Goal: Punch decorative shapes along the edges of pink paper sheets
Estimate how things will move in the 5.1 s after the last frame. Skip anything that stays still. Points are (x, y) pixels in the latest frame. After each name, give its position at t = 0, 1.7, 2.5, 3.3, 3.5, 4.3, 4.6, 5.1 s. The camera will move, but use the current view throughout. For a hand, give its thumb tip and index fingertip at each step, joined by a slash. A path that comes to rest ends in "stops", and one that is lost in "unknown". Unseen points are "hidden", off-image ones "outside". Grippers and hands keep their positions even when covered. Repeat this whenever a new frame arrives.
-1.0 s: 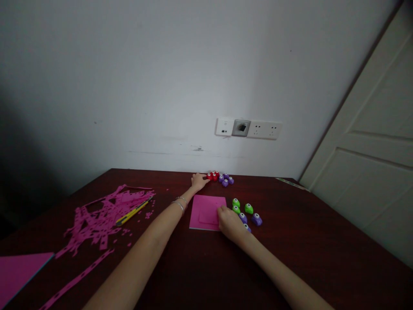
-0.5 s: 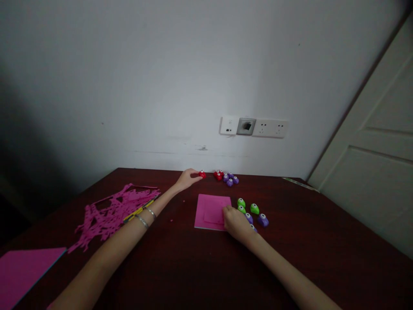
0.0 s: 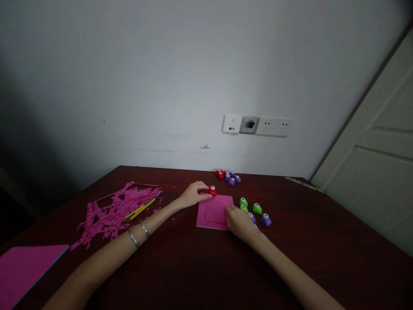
red craft punch: (212, 191) (229, 220) (228, 219) (232, 218) (232, 217) (236, 212) stops
small pink paper sheet: (216, 211) (217, 211) (217, 209) (218, 201) (218, 201) (218, 198) stops
left hand: (212, 196)/(213, 191) (210, 203)/(211, 199) (209, 203)/(208, 200) (209, 195)/(209, 195) stops
right hand: (229, 214)/(227, 216) (228, 221)/(235, 233) (227, 221)/(232, 231) (230, 218)/(235, 230) (231, 218)/(236, 228) (233, 213)/(240, 225) stops

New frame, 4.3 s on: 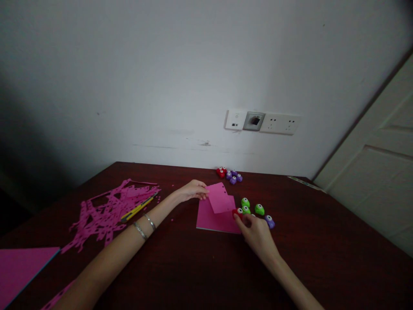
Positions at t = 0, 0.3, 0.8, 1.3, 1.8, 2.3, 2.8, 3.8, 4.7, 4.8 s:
red craft punch: (238, 214) (238, 213) (238, 214) (237, 216) (236, 216) (234, 218) (231, 221) (223, 222) stops
small pink paper sheet: (219, 198) (219, 197) (220, 198) (221, 200) (221, 200) (223, 202) (223, 207) (220, 210) stops
left hand: (209, 193)/(208, 193) (209, 192)/(209, 192) (211, 193)/(210, 193) (212, 193)/(211, 193) (214, 193)/(212, 192) (214, 195)/(212, 193) (216, 199)/(214, 198) (211, 202)/(209, 202) (212, 209)/(212, 205) (212, 216)/(212, 211)
right hand: (235, 215)/(242, 228) (236, 216)/(242, 227) (236, 216)/(241, 227) (235, 218)/(241, 229) (235, 218)/(240, 228) (234, 220)/(238, 230) (231, 224)/(234, 230) (226, 229)/(230, 234) (229, 227)/(226, 226) (227, 228)/(225, 223)

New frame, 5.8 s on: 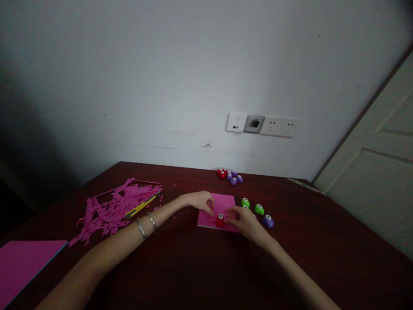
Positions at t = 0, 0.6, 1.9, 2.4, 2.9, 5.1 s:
left hand: (214, 216)/(212, 212) (225, 206)/(214, 218) (228, 214)/(216, 223) unknown
right hand: (226, 219)/(225, 214) (220, 212)/(227, 223) (222, 215)/(229, 224) (219, 215)/(227, 225) (215, 214)/(229, 225) (222, 214)/(225, 218)

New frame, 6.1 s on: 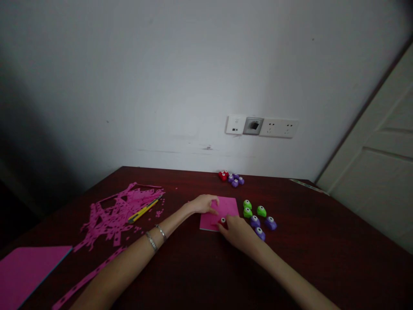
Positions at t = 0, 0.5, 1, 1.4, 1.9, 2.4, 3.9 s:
red craft punch: (223, 223) (224, 221) (225, 214) (226, 213) (223, 217) (255, 198) (273, 207)
small pink paper sheet: (221, 211) (221, 209) (220, 201) (221, 198) (218, 193) (220, 208) (219, 212)
left hand: (219, 215)/(219, 206) (218, 203)/(215, 205) (220, 201)/(216, 206) (219, 204)/(215, 206) (216, 200)/(212, 201) (217, 212)/(213, 212) (212, 198)/(207, 205)
right hand: (221, 223)/(226, 226) (222, 222)/(228, 224) (224, 217)/(229, 217) (224, 215)/(230, 216) (221, 218)/(227, 220) (250, 197)/(257, 203) (234, 220)/(231, 224)

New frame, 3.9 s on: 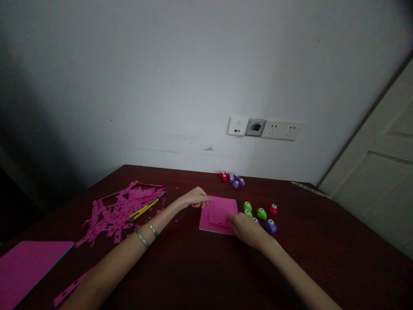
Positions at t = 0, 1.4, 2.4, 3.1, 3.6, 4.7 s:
red craft punch: (225, 177) (226, 176) (213, 192) (216, 207) (217, 208) (228, 224)
left hand: (213, 199)/(207, 206) (227, 182)/(223, 178) (214, 198)/(213, 193) (217, 213)/(215, 207) (213, 213)/(216, 210) (216, 206)/(213, 200)

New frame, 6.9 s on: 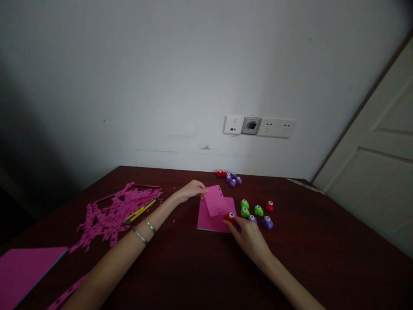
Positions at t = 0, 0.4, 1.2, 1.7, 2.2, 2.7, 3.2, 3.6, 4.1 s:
red craft punch: (230, 218) (231, 217) (231, 219) (230, 219) (227, 222) (224, 224) (222, 225) stops
small pink paper sheet: (216, 201) (217, 202) (218, 202) (219, 204) (221, 206) (222, 209) (221, 211) stops
left hand: (208, 191)/(208, 194) (210, 192)/(208, 195) (211, 192)/(210, 195) (212, 193)/(211, 196) (215, 195)/(212, 198) (217, 198)/(214, 201) (215, 201)/(212, 203) stops
right hand: (227, 221)/(233, 231) (227, 221)/(234, 231) (226, 222)/(234, 232) (226, 223)/(234, 232) (224, 225)/(231, 232) (221, 228)/(228, 232) (218, 230)/(227, 231) (223, 232)/(228, 234) (223, 232)/(227, 234)

